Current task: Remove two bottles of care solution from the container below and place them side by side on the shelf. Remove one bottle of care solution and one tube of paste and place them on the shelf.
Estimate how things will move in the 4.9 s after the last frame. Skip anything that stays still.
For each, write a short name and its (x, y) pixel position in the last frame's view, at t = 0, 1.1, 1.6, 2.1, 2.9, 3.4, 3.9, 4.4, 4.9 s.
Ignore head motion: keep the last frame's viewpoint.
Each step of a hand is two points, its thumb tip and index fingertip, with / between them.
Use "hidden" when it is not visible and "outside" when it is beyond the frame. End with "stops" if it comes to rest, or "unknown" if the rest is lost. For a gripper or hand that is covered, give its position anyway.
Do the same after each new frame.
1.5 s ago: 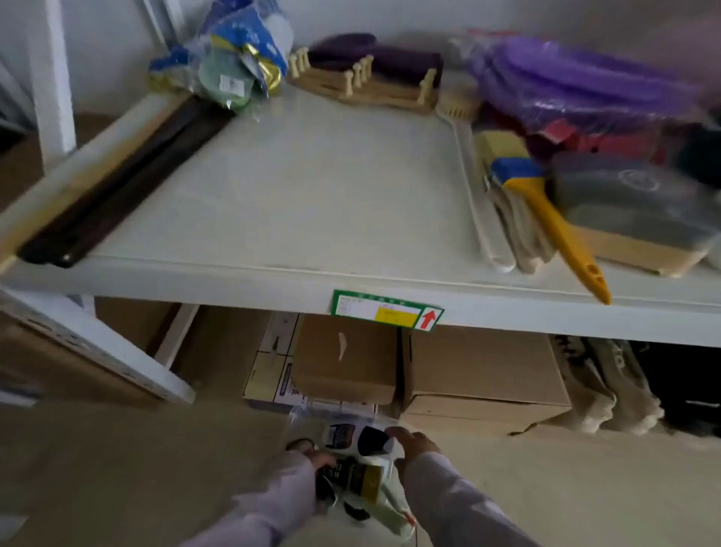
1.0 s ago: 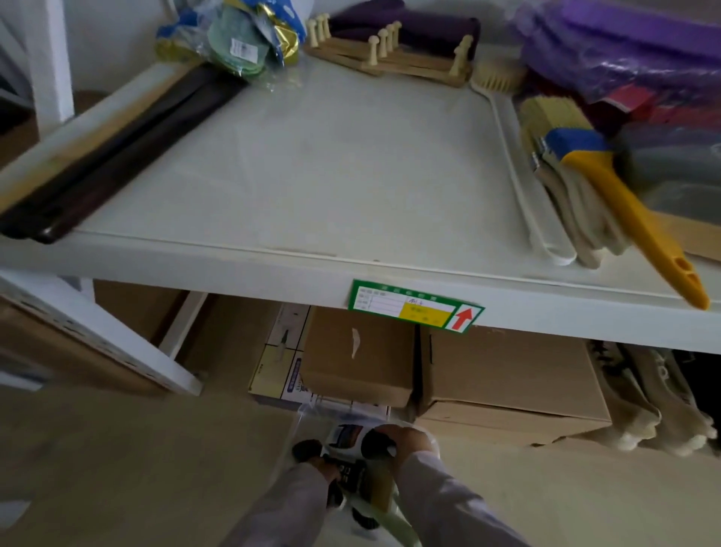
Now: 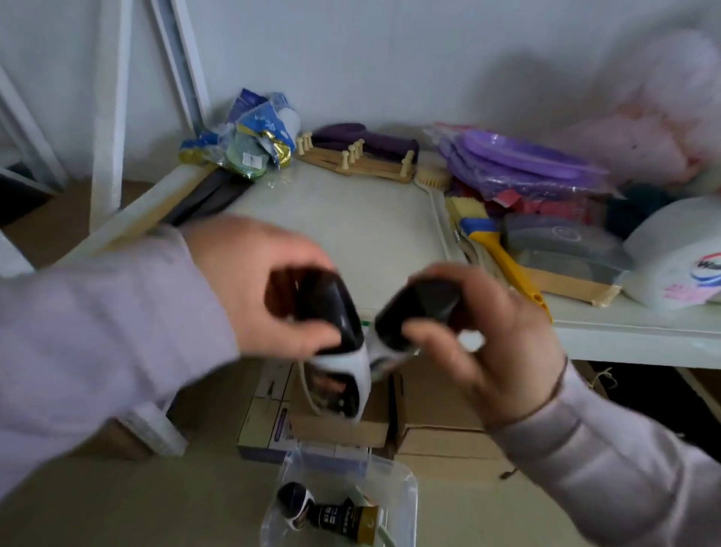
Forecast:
white care solution bottle with black cap: (333, 352) (295, 157) stops
white care solution bottle with black cap: (400, 329) (335, 154) stops
white care solution bottle with black cap: (295, 505) (295, 505) (295, 505) (295, 505) (303, 506) (330, 431) (342, 180) (372, 173) (372, 173)
black and yellow paste tube: (345, 520) (345, 520) (345, 520) (345, 520) (342, 524) (370, 445) (414, 200) (407, 188) (408, 190)
left hand: (350, 359)/(347, 302) (310, 132)/(287, 98) (331, 177)/(338, 162) (328, 473)/(338, 460) (297, 506)/(311, 487) (329, 450)/(347, 416) (348, 162)/(355, 123) (370, 144)/(384, 95) (378, 159)/(384, 89)
right hand: (398, 317)/(411, 278) (336, 144)/(336, 128) (333, 192)/(341, 182) (346, 488)/(331, 479) (365, 508)/(365, 503) (380, 417)/(378, 416) (438, 148)/(438, 137) (402, 171)/(409, 129) (403, 181)/(428, 95)

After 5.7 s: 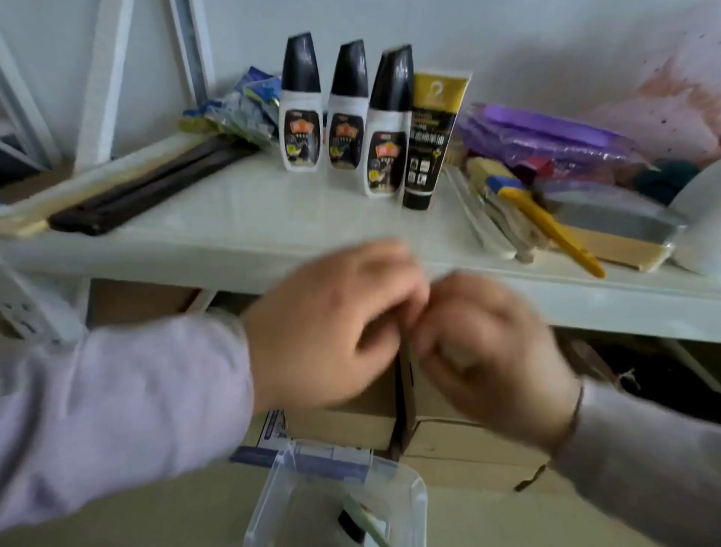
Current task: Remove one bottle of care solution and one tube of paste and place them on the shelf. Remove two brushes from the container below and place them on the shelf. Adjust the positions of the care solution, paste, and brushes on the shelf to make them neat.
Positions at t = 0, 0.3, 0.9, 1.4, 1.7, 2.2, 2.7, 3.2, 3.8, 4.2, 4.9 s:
white care solution bottle with black cap: (301, 107) (301, 107) (301, 107) (301, 107) (301, 107) (301, 107) (301, 107) (301, 107) (303, 116) (305, 121) (283, 93)
white care solution bottle with black cap: (347, 108) (347, 108) (347, 108) (347, 108) (347, 108) (347, 108) (347, 108) (347, 108) (347, 108) (347, 109) (329, 85)
green brush with orange button: outside outside (361, 534) (350, 480) (341, 435) (296, 204) (312, 196) stops
green brush with black bristles and orange loop: (367, 526) (367, 526) (391, 444) (406, 393) (414, 367) (406, 194) (356, 208) (366, 209) stops

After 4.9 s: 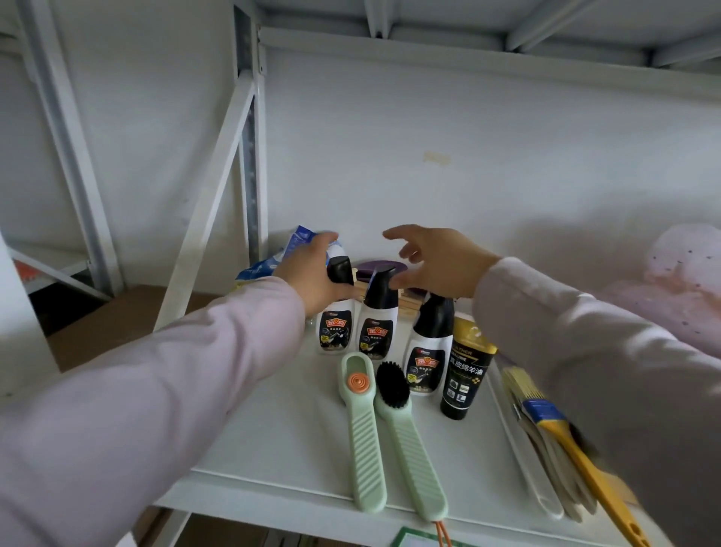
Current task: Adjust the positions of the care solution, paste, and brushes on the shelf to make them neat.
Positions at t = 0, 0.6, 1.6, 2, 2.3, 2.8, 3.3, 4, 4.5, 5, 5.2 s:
white care solution bottle with black cap: (428, 346) (428, 335) (434, 322) stops
black and yellow paste tube: (466, 369) (466, 369) (457, 367) (460, 354) (472, 355) (475, 359) stops
green brush with orange button: (363, 430) (363, 430) (363, 430) (366, 440) (379, 431) (366, 439) (348, 426) (341, 427) (361, 421) stops
green brush with black bristles and orange loop: (409, 441) (409, 441) (409, 441) (409, 441) (409, 441) (409, 441) (407, 431) (409, 425) (414, 424) stops
left hand: (362, 289)/(338, 233) (389, 283)/(402, 260) (424, 290)/(444, 275) (394, 375)/(383, 352) (389, 401)/(363, 357) (373, 398)/(359, 361) (360, 381)/(354, 344) (344, 380)/(337, 343) (394, 439)/(346, 405) (379, 444)/(345, 415) (387, 438)/(349, 420)
right hand: (385, 280)/(381, 232) (440, 306)/(435, 280) (425, 318)/(467, 268) (451, 364)/(455, 342) (463, 369)/(465, 339) (476, 372)/(486, 331) (382, 449)/(407, 409) (390, 432)/(406, 400) (395, 434)/(412, 408) (402, 431)/(416, 413) (400, 429)/(421, 408)

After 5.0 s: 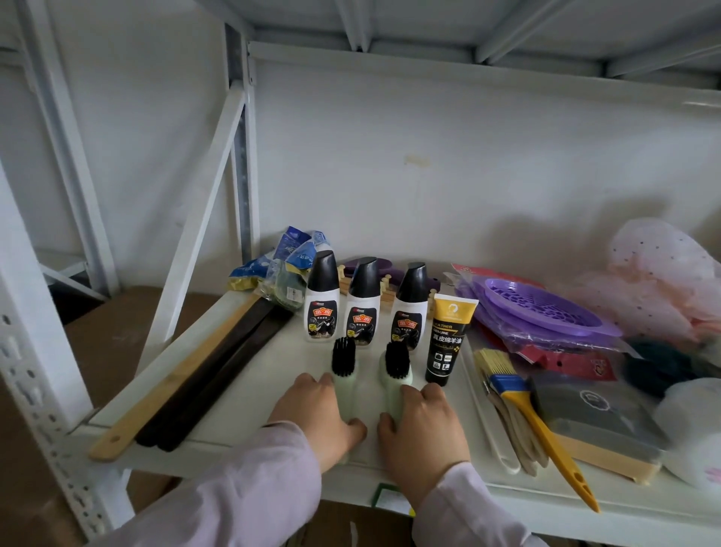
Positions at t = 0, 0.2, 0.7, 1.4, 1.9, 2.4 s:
left hand: (360, 415)/(331, 392) (367, 409)/(334, 396) (329, 324)/(310, 289) (320, 352)/(283, 312) (378, 431)/(372, 393) (372, 429)/(369, 395)
right hand: (381, 403)/(395, 389) (379, 401)/(399, 384) (377, 409)/(399, 377) (374, 414)/(395, 380) (374, 447)/(379, 392) (377, 447)/(386, 392)

